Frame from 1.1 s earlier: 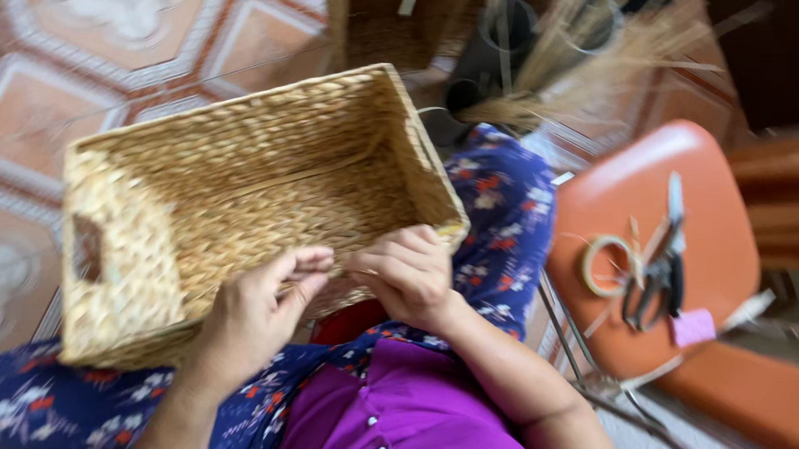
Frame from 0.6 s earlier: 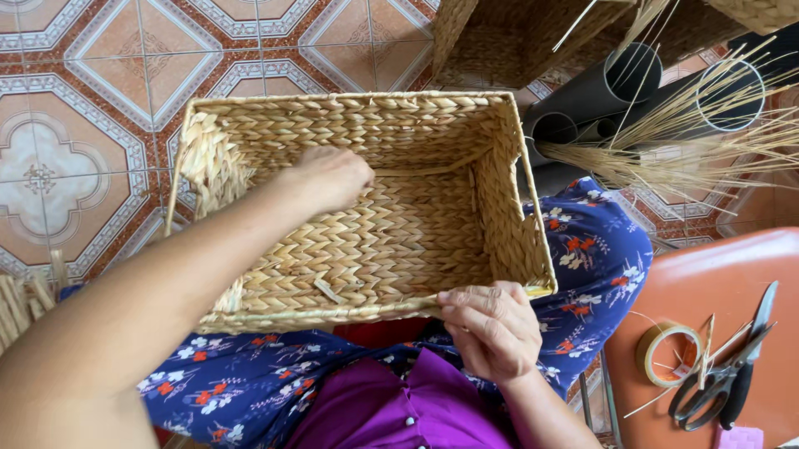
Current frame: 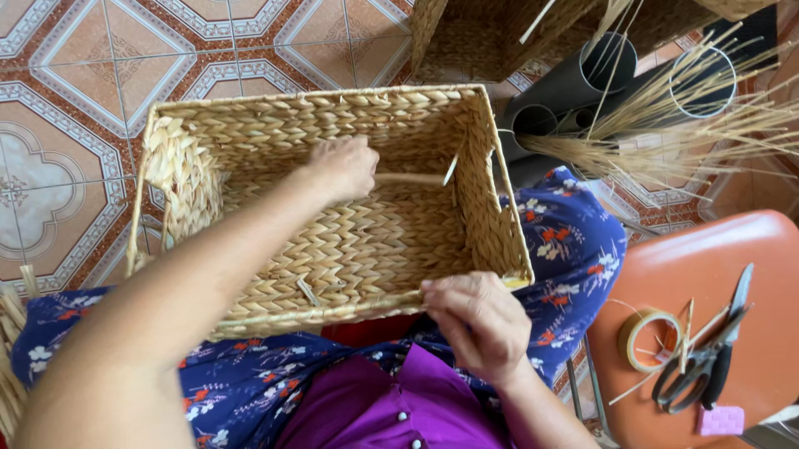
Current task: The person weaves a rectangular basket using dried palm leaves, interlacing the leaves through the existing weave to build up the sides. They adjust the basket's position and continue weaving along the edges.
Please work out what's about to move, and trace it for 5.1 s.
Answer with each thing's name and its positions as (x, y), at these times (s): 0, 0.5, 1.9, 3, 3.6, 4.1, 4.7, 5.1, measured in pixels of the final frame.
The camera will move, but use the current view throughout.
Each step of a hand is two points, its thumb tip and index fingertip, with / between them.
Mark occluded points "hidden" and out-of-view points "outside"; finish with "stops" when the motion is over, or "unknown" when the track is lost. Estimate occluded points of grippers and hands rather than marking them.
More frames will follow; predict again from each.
rectangular woven basket: (331, 210) (305, 256) (295, 263) (297, 258) (287, 261) (292, 258) (308, 248) (306, 250)
long dried palm leaf strip: (381, 178) (432, 383) outside (526, 338) (546, 347) (513, 245) (470, 101) (491, 116)
left hand: (362, 178)/(362, 181) (403, 406)/(404, 395) (385, 318)/(383, 306) (401, 317)/(391, 311) (401, 307)/(392, 304) (403, 300)/(392, 301) (411, 289)/(397, 291) (410, 289)/(395, 288)
right hand: (434, 303)/(438, 297) (504, 386)/(486, 343) (759, 436)/(780, 428) (454, 329)/(460, 314) (446, 318)/(449, 310) (488, 281)/(474, 277) (492, 30)/(480, 46) unknown

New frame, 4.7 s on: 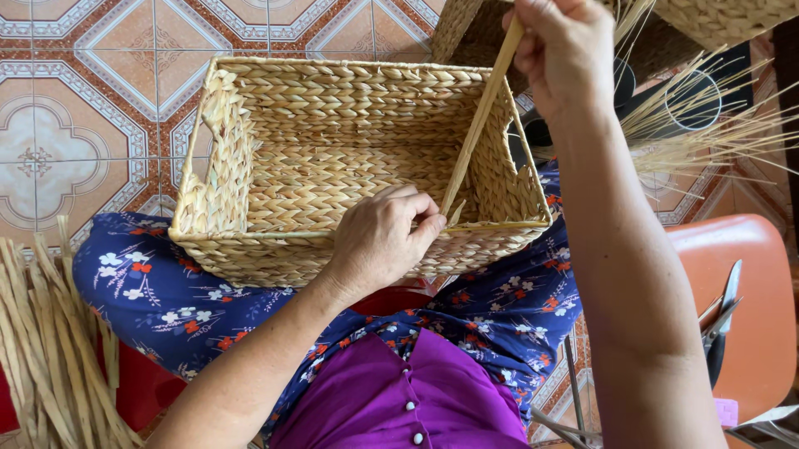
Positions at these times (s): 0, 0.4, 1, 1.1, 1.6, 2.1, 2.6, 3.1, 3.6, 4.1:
long dried palm leaf strip: (506, 56) (524, 65) (486, 128) (481, 126) (460, 145) (441, 151) (515, 361) (545, 334) (550, 180) (387, 111)
left hand: (442, 218)/(429, 224) (442, 217)/(427, 220) (441, 234)/(428, 225) (442, 237)/(430, 223) (439, 238)/(430, 211) (445, 218)/(425, 219) (443, 219)/(426, 223) (439, 223)/(425, 222) (448, 238)/(431, 229) (445, 220)/(434, 225)

